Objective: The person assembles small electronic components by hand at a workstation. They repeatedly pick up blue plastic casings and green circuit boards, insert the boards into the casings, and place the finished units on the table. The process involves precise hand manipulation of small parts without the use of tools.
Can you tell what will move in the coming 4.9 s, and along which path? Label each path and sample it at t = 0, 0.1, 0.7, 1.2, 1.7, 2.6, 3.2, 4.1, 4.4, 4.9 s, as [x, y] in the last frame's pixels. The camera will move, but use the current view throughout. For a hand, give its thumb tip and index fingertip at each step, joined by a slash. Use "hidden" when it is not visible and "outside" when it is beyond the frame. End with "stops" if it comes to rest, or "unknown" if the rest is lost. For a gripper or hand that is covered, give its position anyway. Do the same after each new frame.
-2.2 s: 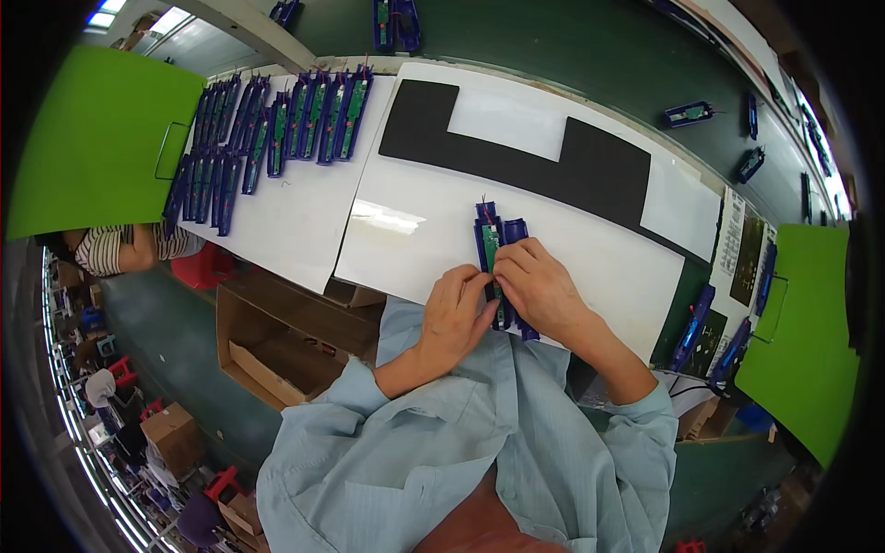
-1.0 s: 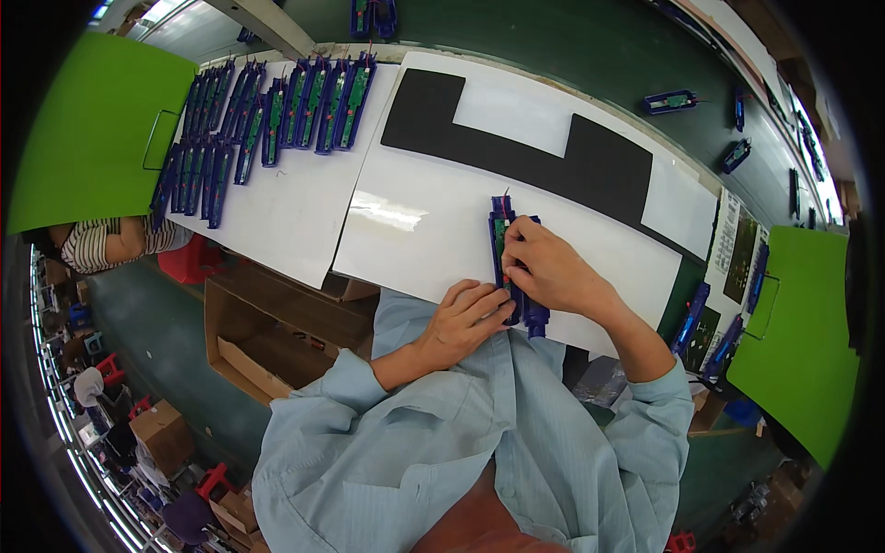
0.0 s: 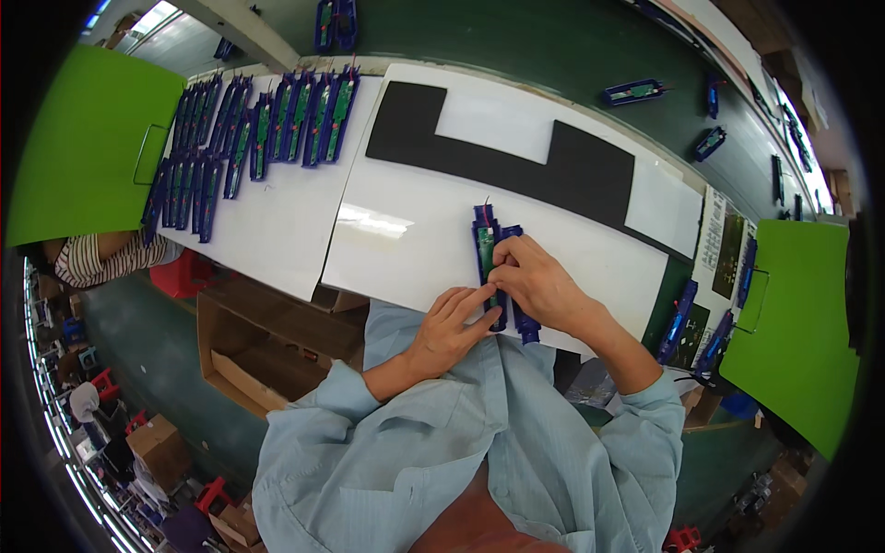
blue casing with green circuit board: [488, 260] [489, 260] [496, 40] [319, 12] stops
blue casing with battery: [520, 282] [523, 284] [522, 80] [334, 12] stops
blue casing with green circuit board: [633, 93] [633, 93] [633, 93] [621, 76] [583, 120] [474, 246] [474, 246] [474, 242] stops
blue casing with battery: [712, 97] [712, 97] [712, 97] [702, 86] [638, 107] [501, 254] [501, 254] [498, 248] [500, 249] [495, 259]
small black foam pad: hidden hidden hidden hidden hidden [438, 97] [447, 94] [495, 276] [494, 276] [490, 285]
left hand: [487, 334]/[496, 309] [484, 333]/[494, 308] [477, 93]/[484, 84] [591, 115]/[602, 96] [557, 190]/[553, 178] [444, 148]/[419, 109] [445, 145]/[423, 107] [489, 322]/[495, 307] [489, 320]/[495, 307] [472, 266]/[489, 250]
right hand: [501, 285]/[497, 275] [511, 282]/[511, 252] [500, 82]/[516, 63] [689, 114]/[698, 105] [618, 170]/[630, 152] [445, 106]/[443, 88] [453, 88]/[464, 69] [505, 262]/[510, 235] [502, 261]/[510, 231] [489, 246]/[488, 239]

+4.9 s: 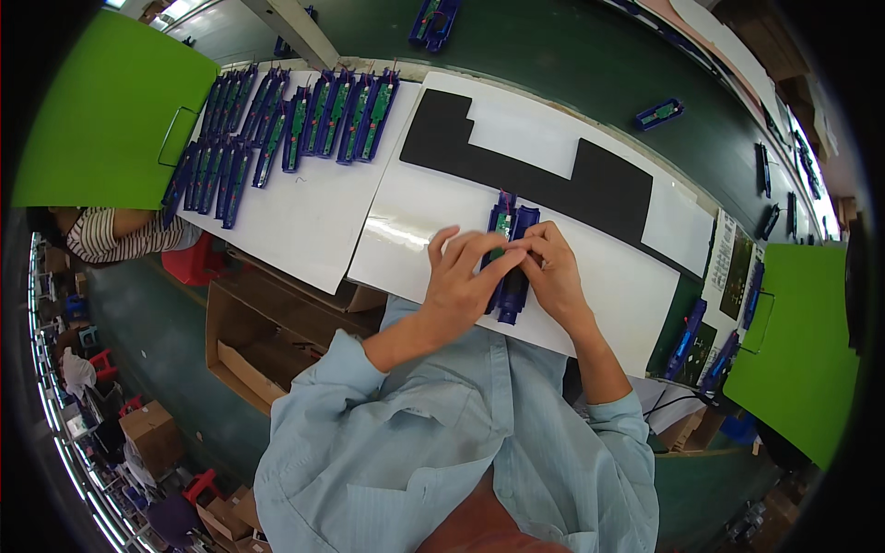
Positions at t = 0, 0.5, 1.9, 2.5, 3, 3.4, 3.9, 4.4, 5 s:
blue casing with green circuit board: [498, 242] [494, 255] [496, 249] [497, 246] [497, 246] [500, 245] [524, 9] [398, 16] [398, 16]
blue casing with battery: [517, 267] [515, 269] [518, 271] [518, 271] [518, 271] [519, 272] [531, 46] [418, 19] [418, 19]
blue casing with green circuit board: [658, 113] [658, 113] [658, 113] [658, 113] [658, 113] [658, 113] [658, 113] [597, 51] [557, 136]
blue casing with battery: [763, 169] [763, 169] [763, 169] [763, 169] [763, 169] [763, 169] [763, 169] [763, 169] [735, 139]
left hand: [497, 271]/[515, 256] [498, 255]/[502, 247] [486, 286]/[491, 272] [490, 323]/[493, 299] [488, 322]/[491, 298] [483, 323]/[485, 298] [490, 66]/[491, 51] [559, 104]/[569, 86] [527, 209]/[542, 194]
right hand: [512, 254]/[513, 247] [509, 260]/[510, 253] [502, 268]/[500, 259] [500, 269]/[501, 264] [504, 279]/[499, 271] [505, 295]/[523, 243] [504, 55]/[515, 46] [730, 168]/[738, 162] [707, 138]/[727, 126]

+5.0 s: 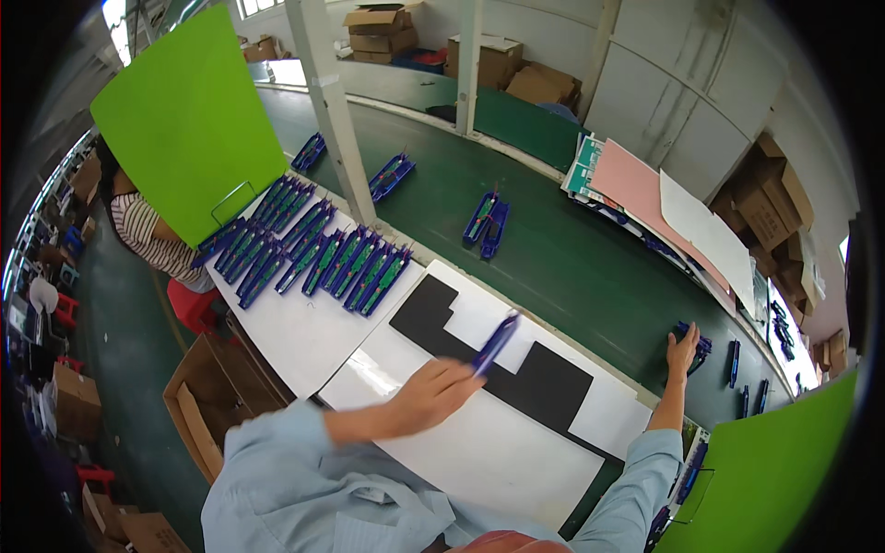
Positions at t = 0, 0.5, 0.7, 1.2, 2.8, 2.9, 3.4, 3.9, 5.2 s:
blue casing with green circuit board: [495, 346] [431, 402] [441, 413] [442, 420] stops
blue casing with battery: [690, 336] [621, 325] [495, 418] [458, 439] [463, 437] [464, 438] [461, 437] stops
small black foam pad: hidden hidden hidden [453, 312] [452, 456] [451, 456] [451, 454] [445, 456] hidden
left hand: [470, 391]/[482, 383] [416, 455]/[427, 450] [418, 465]/[430, 460] [447, 346]/[441, 305] [431, 487]/[447, 479] [431, 487]/[446, 479] [432, 485]/[445, 477] [444, 418]/[463, 413] [432, 442]/[435, 435]
right hand: [673, 335]/[695, 321] [601, 353]/[610, 337] [469, 473]/[468, 456] [454, 324]/[466, 303] [458, 447]/[464, 442] [458, 448]/[465, 442] [464, 441]/[470, 432] [455, 429]/[458, 425] [443, 426]/[445, 421]

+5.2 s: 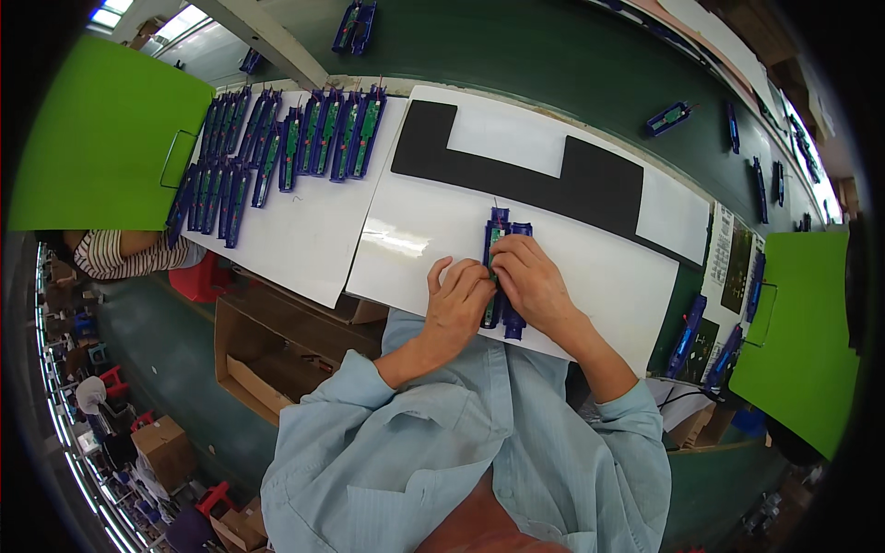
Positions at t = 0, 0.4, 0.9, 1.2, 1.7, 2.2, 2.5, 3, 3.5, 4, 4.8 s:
blue casing with green circuit board: [494, 265] [493, 258] [491, 258] [491, 261] [497, 255] [521, 225] [538, 54] [517, 27] stops
blue casing with battery: [517, 281] [517, 281] [517, 281] [517, 281] [521, 277] [537, 254] [555, 85] [541, 42] stops
blue casing with green circuit board: [668, 118] [668, 118] [668, 118] [668, 118] [668, 118] [668, 118] [668, 118] [638, 75] [596, 141] [496, 269] [482, 271]
blue casing with battery: [733, 126] [733, 126] [733, 126] [733, 126] [733, 126] [733, 126] [733, 126] [699, 98] [645, 156] [514, 274] [514, 274]
small black foam pad: hidden hidden hidden hidden [518, 301] [523, 279] hidden hidden hidden hidden hidden
left hand: [491, 295]/[492, 285] [490, 336]/[494, 312] [489, 332]/[491, 311] [491, 333]/[494, 311] [485, 330]/[489, 307] [483, 310]/[494, 292] [518, 116]/[522, 99] [590, 123]/[600, 105] [568, 208]/[571, 196] [505, 301]/[508, 282] [603, 236]/[626, 209]
right hand: [498, 272]/[499, 265] [500, 279]/[505, 275] [501, 281]/[504, 277] [500, 284]/[499, 280] [530, 285]/[529, 262] [518, 298]/[526, 243] [544, 116]/[547, 90] [688, 129]/[700, 115] [637, 208]/[642, 191] [581, 242]/[580, 232] [635, 174]/[641, 170]

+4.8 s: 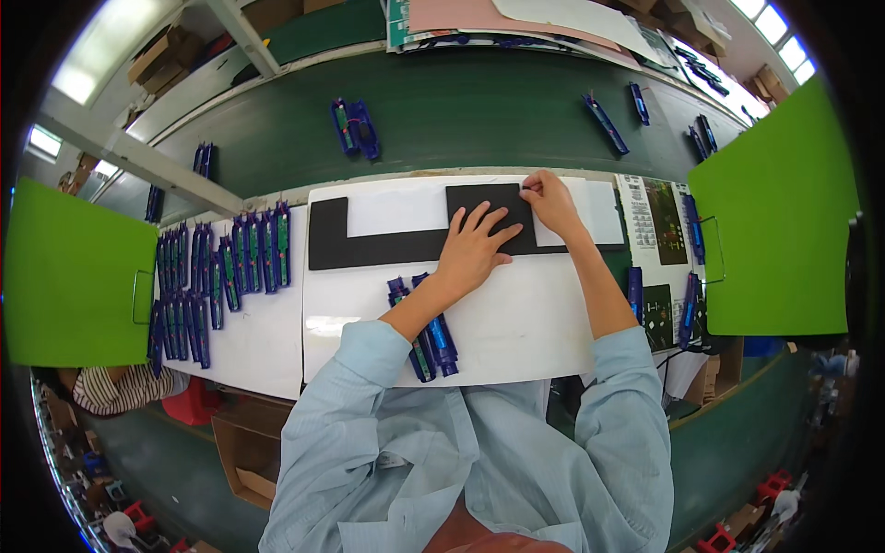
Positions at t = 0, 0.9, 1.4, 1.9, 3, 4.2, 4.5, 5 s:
blue casing with green circuit board: [411, 332] [417, 324] [420, 324] [420, 332] [420, 330] [424, 324] stops
small black foam pad: [530, 189] [438, 337] [435, 341] [435, 341] hidden hidden hidden hidden
left hand: [509, 260]/[521, 227] [450, 383]/[457, 367] [449, 383]/[455, 368] [412, 315]/[414, 296] [420, 352]/[410, 340] [438, 387]/[436, 365] stops
right hand: [523, 191]/[528, 184] [445, 330]/[444, 324] [438, 309]/[441, 302] [431, 321]/[437, 315] [429, 332]/[428, 327] [424, 336]/[426, 332] stops

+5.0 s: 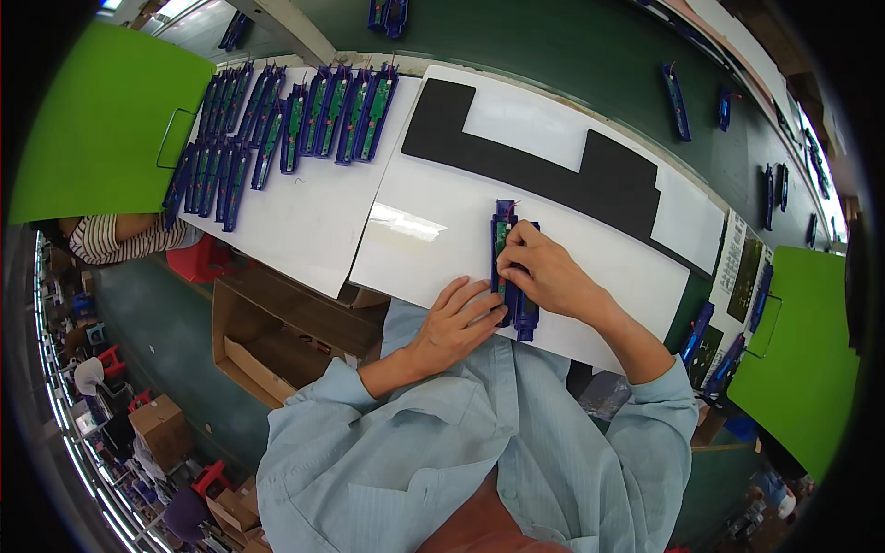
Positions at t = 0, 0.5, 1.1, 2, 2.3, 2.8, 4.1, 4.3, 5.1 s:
blue casing with green circuit board: [503, 257] [502, 253] [503, 252] [513, 34] stops
blue casing with battery: [527, 282] [527, 282] [527, 279] [548, 51] stops
blue casing with green circuit board: [675, 102] [675, 102] [675, 102] [640, 56] [665, 52] [660, 59] [501, 241] stops
blue casing with battery: [723, 108] [723, 108] [723, 108] [723, 108] [723, 108] [655, 38] [521, 257] stops
small black foam pad: hidden hidden hidden hidden hidden hidden hidden [647, 186] [561, 286]
left hand: [488, 329]/[503, 310] [485, 329]/[501, 310] [486, 327]/[497, 305] [554, 149]/[571, 126] [563, 184]/[573, 172] [569, 173]/[575, 156] [583, 242]/[602, 215] [613, 219]/[629, 183] [530, 309]/[539, 295]
right hand: [506, 275]/[507, 270] [508, 275]/[507, 272] [511, 283]/[509, 259] [596, 73]/[629, 54] [663, 78]/[678, 74] [638, 89]/[655, 94] [657, 189]/[664, 178] [644, 184]/[649, 175] [573, 276]/[571, 268]

